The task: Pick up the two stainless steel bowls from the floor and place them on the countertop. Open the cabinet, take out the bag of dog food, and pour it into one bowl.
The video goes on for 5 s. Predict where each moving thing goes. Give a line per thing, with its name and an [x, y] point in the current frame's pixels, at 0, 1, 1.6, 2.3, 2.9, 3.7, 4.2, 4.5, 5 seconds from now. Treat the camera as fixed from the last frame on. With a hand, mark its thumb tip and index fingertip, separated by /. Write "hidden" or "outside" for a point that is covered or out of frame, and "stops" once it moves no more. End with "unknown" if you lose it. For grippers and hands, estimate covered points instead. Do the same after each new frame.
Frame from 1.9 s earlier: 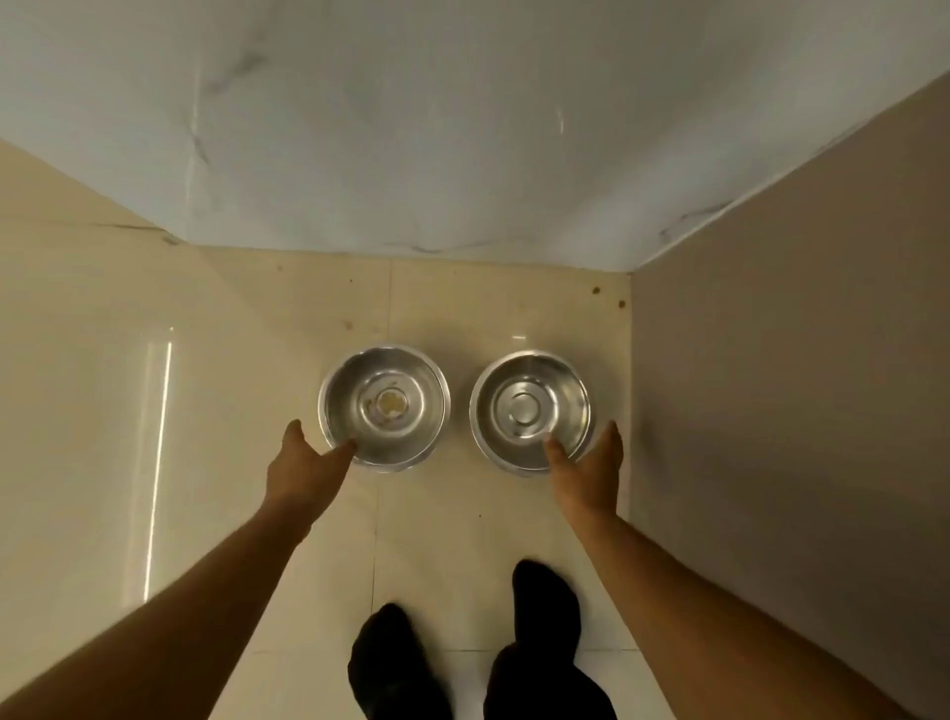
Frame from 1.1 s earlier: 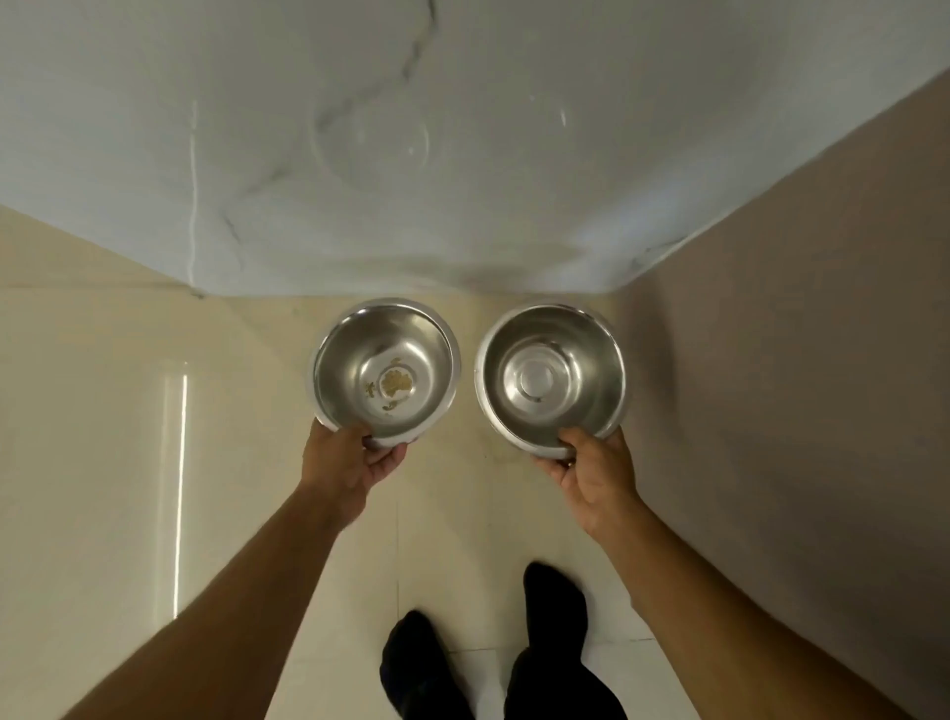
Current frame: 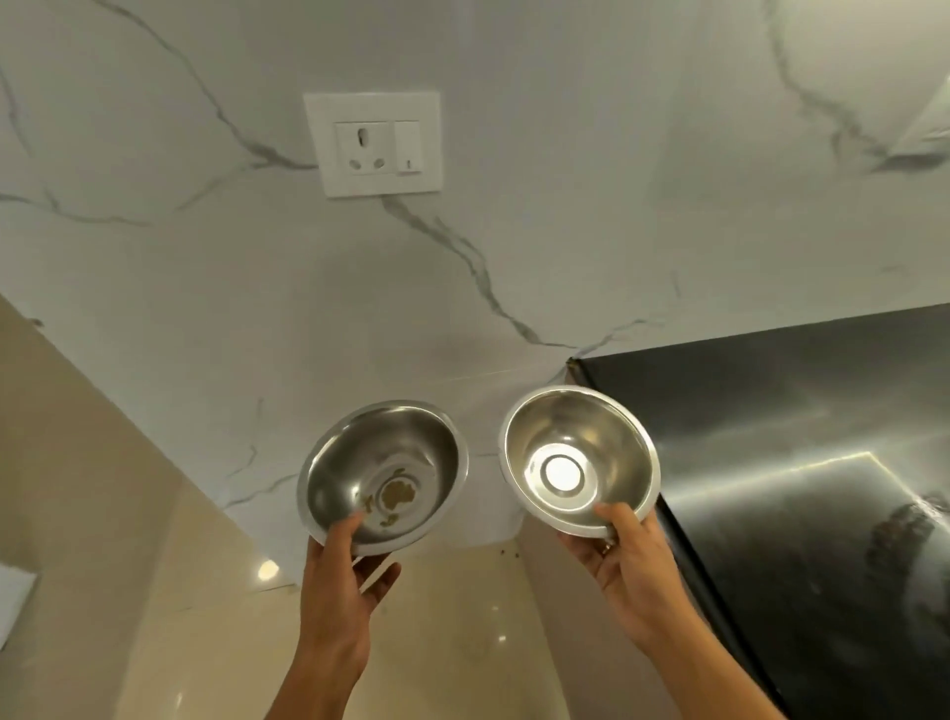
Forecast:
stainless steel bowl: [383, 477] [945, 510] outside outside hidden hidden hidden hidden hidden
stainless steel bowl: [579, 460] outside outside outside hidden hidden hidden hidden hidden
left hand: [362, 514]/[358, 499] [904, 539]/[883, 528] [926, 565]/[875, 551] outside/[893, 558] unknown
right hand: [594, 510]/[600, 473] outside outside outside outside outside unknown

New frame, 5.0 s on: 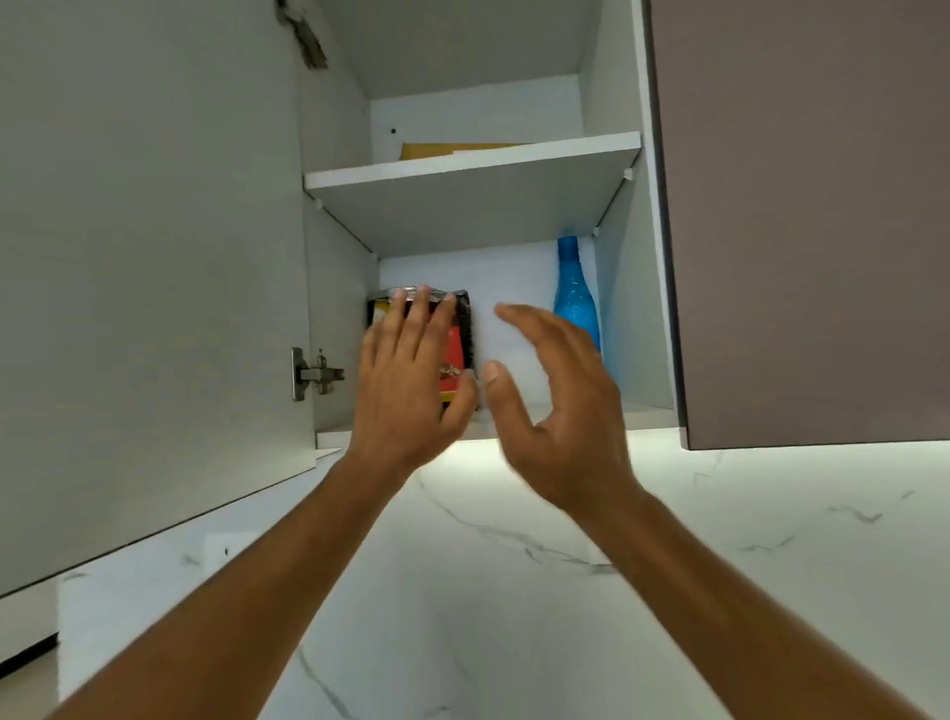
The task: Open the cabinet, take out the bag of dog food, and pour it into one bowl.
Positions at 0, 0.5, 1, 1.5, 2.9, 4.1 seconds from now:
red and black dog food bag: [430, 350] [430, 350] [417, 354] [423, 355] [469, 341] [557, 592]
left hand: [466, 366]/[438, 297] [409, 346]/[378, 295] [397, 334]/[384, 332] [411, 317]/[409, 356] [450, 310]/[456, 339] [545, 685]/[500, 614]
right hand: [490, 361]/[501, 309] [477, 337]/[498, 295] [453, 301]/[483, 280] [443, 330]/[465, 336] [505, 314]/[507, 328] [594, 668]/[583, 584]

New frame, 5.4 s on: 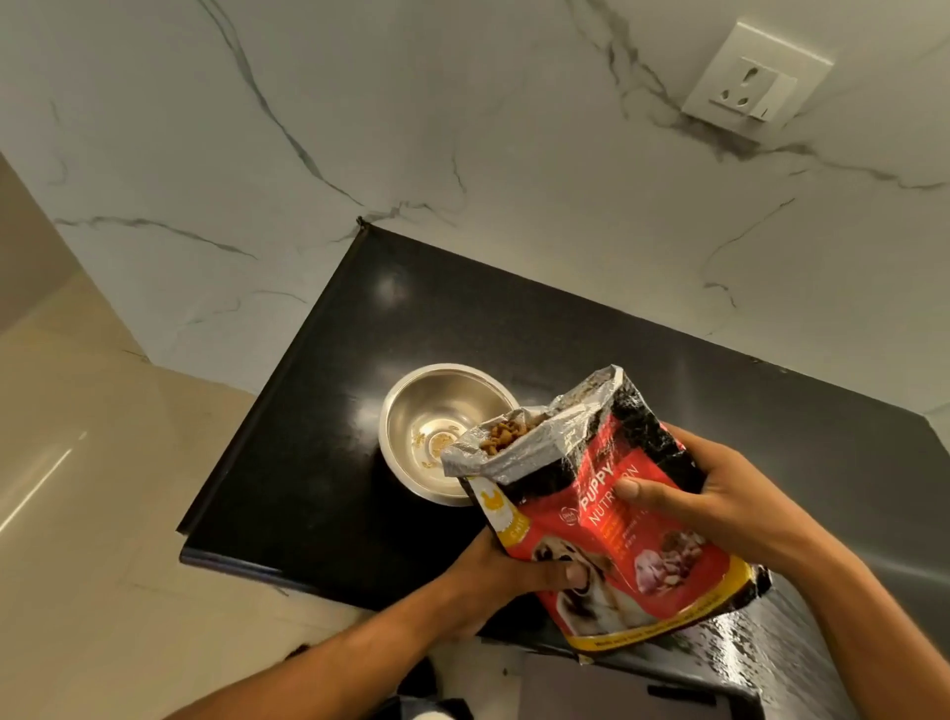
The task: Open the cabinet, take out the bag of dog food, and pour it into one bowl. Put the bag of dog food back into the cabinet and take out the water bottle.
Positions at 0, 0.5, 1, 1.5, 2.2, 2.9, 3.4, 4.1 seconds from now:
red and black dog food bag: [609, 520] [597, 511] [604, 502] [604, 501] [619, 512] [627, 513] [614, 487] [726, 277]
left hand: [571, 575]/[579, 527] [587, 568]/[580, 523] [595, 566]/[590, 517] [598, 569]/[588, 517] [609, 582]/[595, 525] [612, 577]/[596, 511] [568, 540]/[575, 479] [695, 296]/[676, 156]
right hand: [625, 486]/[615, 430] [592, 462]/[589, 398] [581, 439]/[575, 381] [576, 435]/[571, 381] [600, 450]/[591, 394] [622, 449]/[615, 379] [656, 453]/[648, 415] [881, 252]/[764, 276]

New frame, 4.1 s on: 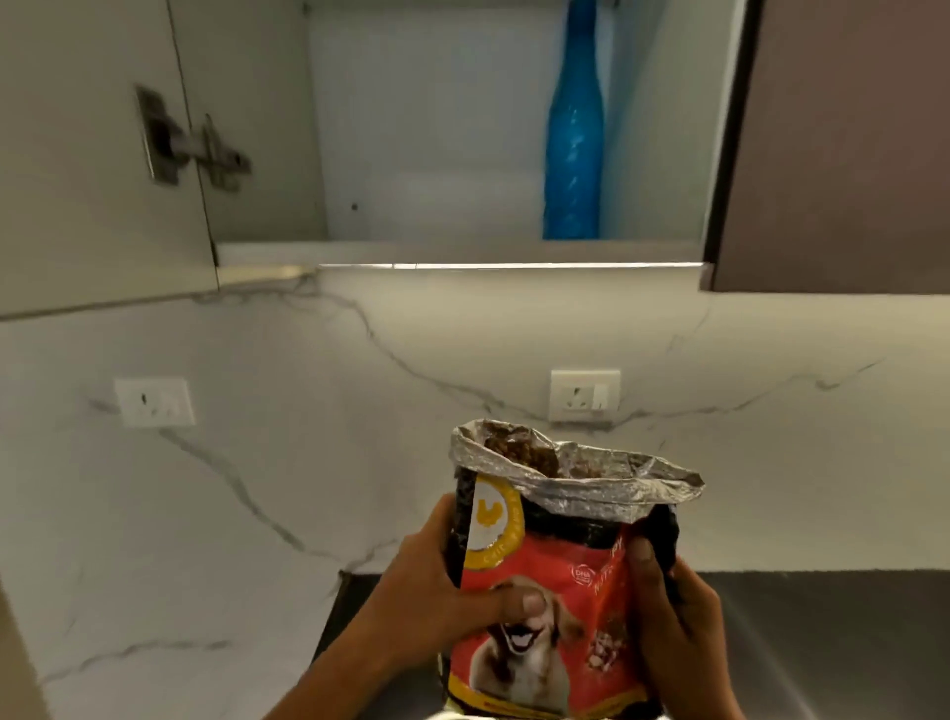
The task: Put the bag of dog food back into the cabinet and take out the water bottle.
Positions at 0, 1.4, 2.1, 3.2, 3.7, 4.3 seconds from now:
red and black dog food bag: [564, 579] [434, 69] [403, 118] [395, 134] [391, 159] [389, 164]
left hand: [541, 607]/[505, 507] outside [288, 23]/[288, 47] [408, 189]/[389, 80] [387, 217]/[395, 121] [384, 220]/[393, 146]
right hand: [632, 538]/[601, 559] outside/[523, 54] [494, 53]/[475, 87] [406, 180]/[418, 82] [427, 218]/[402, 124] [431, 224]/[398, 139]

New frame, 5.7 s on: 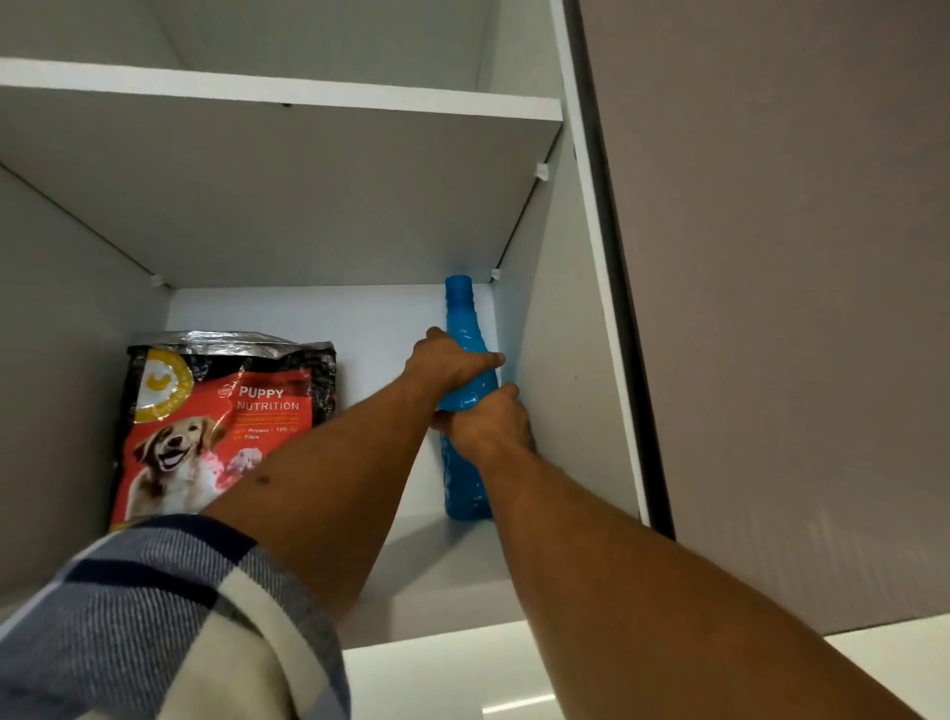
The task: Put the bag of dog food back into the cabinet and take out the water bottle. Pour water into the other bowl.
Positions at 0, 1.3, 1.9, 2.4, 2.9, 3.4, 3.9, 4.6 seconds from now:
blue plastic water bottle: [469, 401] [441, 381] [435, 365] [427, 357] [457, 327] outside hidden hidden
left hand: [503, 354]/[451, 343] [478, 321]/[436, 322] [492, 271]/[438, 297] [478, 251]/[433, 264] [541, 185]/[475, 200] outside unknown
right hand: [428, 407]/[491, 394] [392, 389]/[447, 376] [388, 381]/[439, 368] [380, 398]/[441, 392] [393, 446]/[472, 403] unknown

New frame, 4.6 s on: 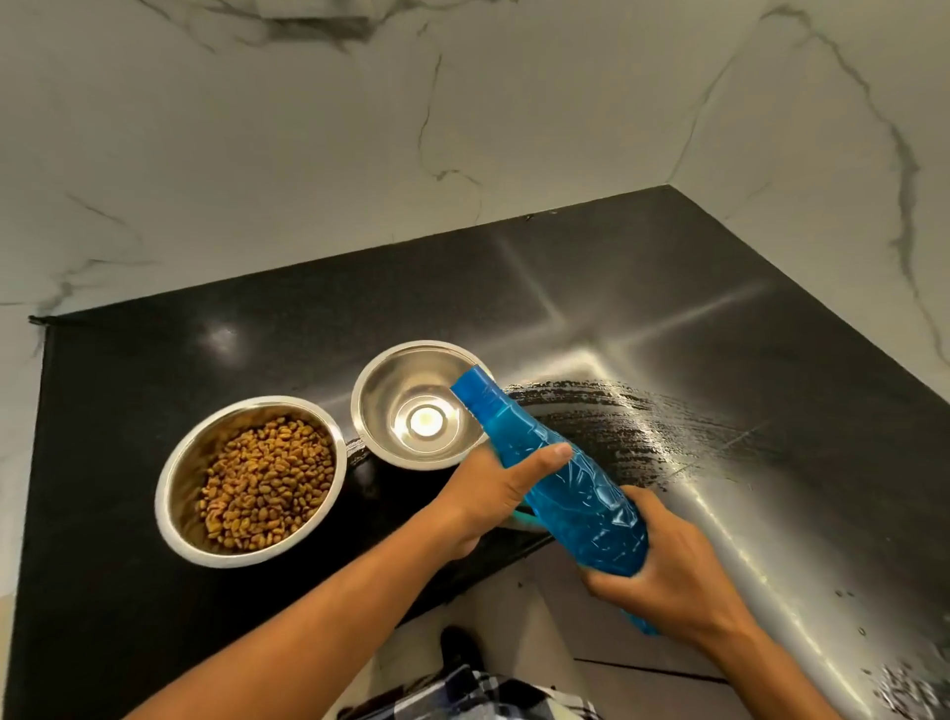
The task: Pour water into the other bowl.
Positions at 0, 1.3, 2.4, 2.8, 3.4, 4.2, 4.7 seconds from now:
left hand: [570, 446]/[563, 445] [550, 461]/[550, 470] [551, 458]/[552, 469] [549, 456]/[551, 469] [549, 454]/[550, 467] [548, 451]/[549, 465] [544, 448]/[542, 458]

